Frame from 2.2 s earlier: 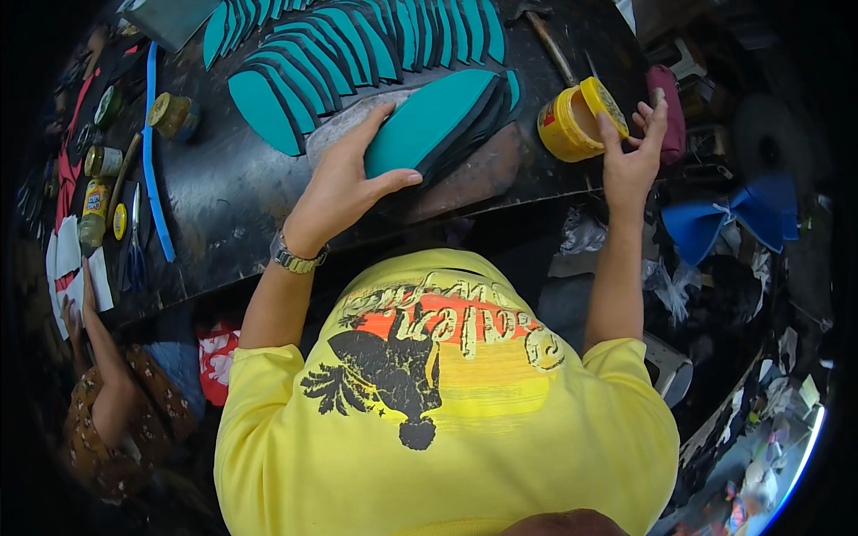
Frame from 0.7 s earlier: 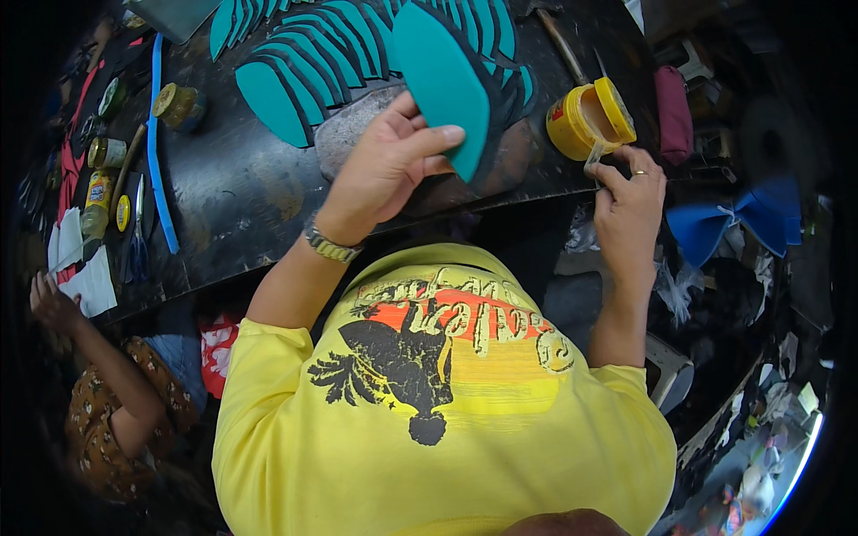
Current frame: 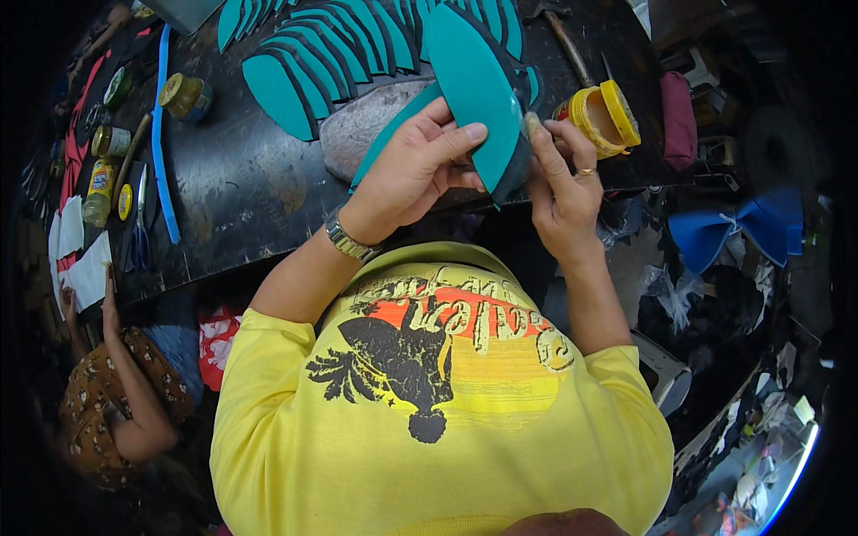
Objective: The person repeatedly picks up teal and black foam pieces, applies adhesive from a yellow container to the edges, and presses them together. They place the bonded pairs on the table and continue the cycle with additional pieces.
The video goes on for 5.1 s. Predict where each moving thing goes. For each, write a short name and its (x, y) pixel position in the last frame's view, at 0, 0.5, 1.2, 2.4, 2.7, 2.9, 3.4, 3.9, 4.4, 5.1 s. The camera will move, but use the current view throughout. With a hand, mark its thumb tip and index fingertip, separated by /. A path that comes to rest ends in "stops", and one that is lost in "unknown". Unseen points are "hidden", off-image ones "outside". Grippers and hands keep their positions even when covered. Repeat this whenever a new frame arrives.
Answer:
teal and black foam piece: (477, 99) (492, 107) (497, 98) outside outside outside (255, 67) outside outside outside
multicolored striped plastic bag: hidden hidden hidden outside outside outside outside (609, 11) (628, 36) (630, 40)
left hand: (476, 124)/(495, 102) (488, 123)/(505, 113) (493, 132)/(507, 115) (393, 4)/(391, 2) outside (418, 12)/(417, 3) (253, 104)/(248, 85) (348, 19)/(351, 11) outside outside
right hand: (544, 167)/(524, 124) (524, 163)/(516, 112) (515, 165)/(537, 92) (525, 158)/(566, 119) (588, 130)/(656, 94) (589, 6)/outside outside (642, 35)/(646, 13) (634, 66)/(642, 35) (637, 107)/(670, 101)

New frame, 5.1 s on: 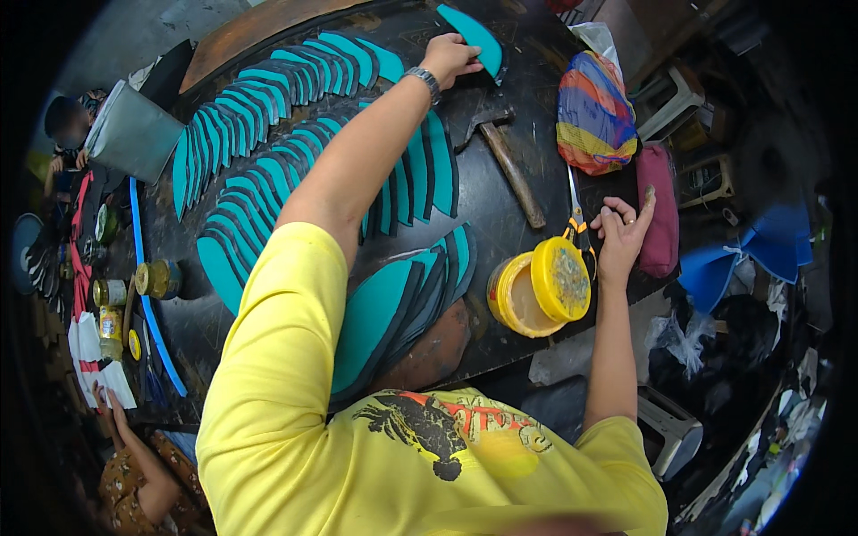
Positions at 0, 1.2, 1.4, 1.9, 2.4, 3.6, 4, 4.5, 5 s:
teal and black foam piece: (371, 319) (371, 319) (371, 319) (365, 317) (381, 318) (393, 328) (361, 295) (336, 273) (363, 273)
yellow adhesive container: (538, 289) (526, 304) (533, 295) (561, 287) (573, 278) (576, 304) (567, 317) stops
wooden-handled hammer: (508, 167) (508, 167) (508, 167) (508, 167) (508, 167) (508, 167) (508, 167) (508, 149) (609, 153)
left hand: (481, 47)/(477, 45) (363, 365)/(331, 294) (364, 365)/(327, 299) (363, 363)/(330, 312) (358, 366)/(333, 344) (370, 361)/(354, 331) (323, 325)/(325, 305) (325, 296)/(336, 259) (346, 296)/(360, 265)
right hand: (605, 209)/(647, 186) (516, 302)/(601, 248) (523, 281)/(610, 230) (584, 265)/(632, 217) (621, 246)/(634, 210) (617, 244)/(655, 208) (640, 237)/(664, 206) (514, 176)/(481, 121) (634, 181)/(632, 119)

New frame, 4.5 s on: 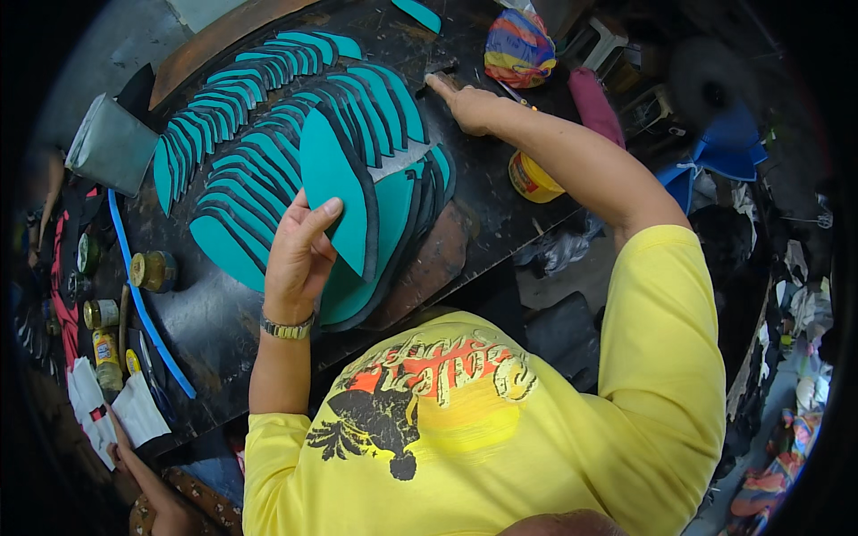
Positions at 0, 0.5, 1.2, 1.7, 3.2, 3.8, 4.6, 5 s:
teal and black foam piece: (339, 190) (363, 186) (427, 155) (432, 163) (450, 179) (447, 178) (396, 23) (401, 20)
wooden-handled hammer: (459, 91) (541, 74) (540, 106) stops
left hand: (335, 204)/(338, 176) (354, 201)/(360, 177) (445, 193)/(444, 170) (451, 189)/(444, 182) (445, 198)/(460, 189) (446, 195)/(460, 187) (399, 27)/(395, 29) (395, 27)/(384, 11)
right hand: (468, 113)/(431, 75) (570, 95)/(553, 45) (551, 167)/(562, 166) (580, 212)/(570, 192) (505, 195)/(474, 167) (489, 232)/(469, 202) (541, 230)/(574, 190) (546, 230)/(575, 188)

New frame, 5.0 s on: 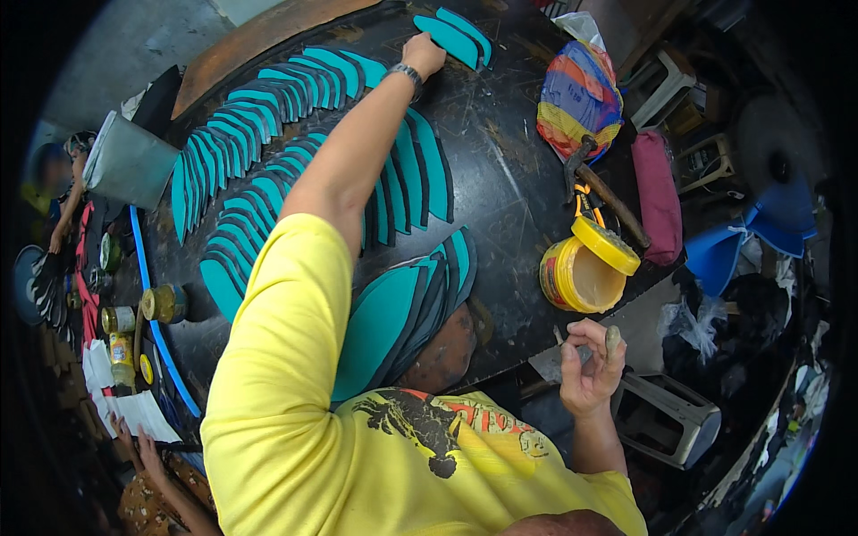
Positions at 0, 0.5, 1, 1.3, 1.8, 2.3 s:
left hand: (440, 48)/(429, 28) (395, 328)/(389, 257) (391, 335)/(370, 292) (390, 326)/(377, 280) (380, 319)/(378, 296) (378, 336)/(373, 303)
right hand: (565, 346)/(606, 320) (594, 280)/(607, 261) (599, 334)/(604, 304) (507, 365)/(521, 303) (423, 303)/(496, 222) (445, 297)/(503, 208)

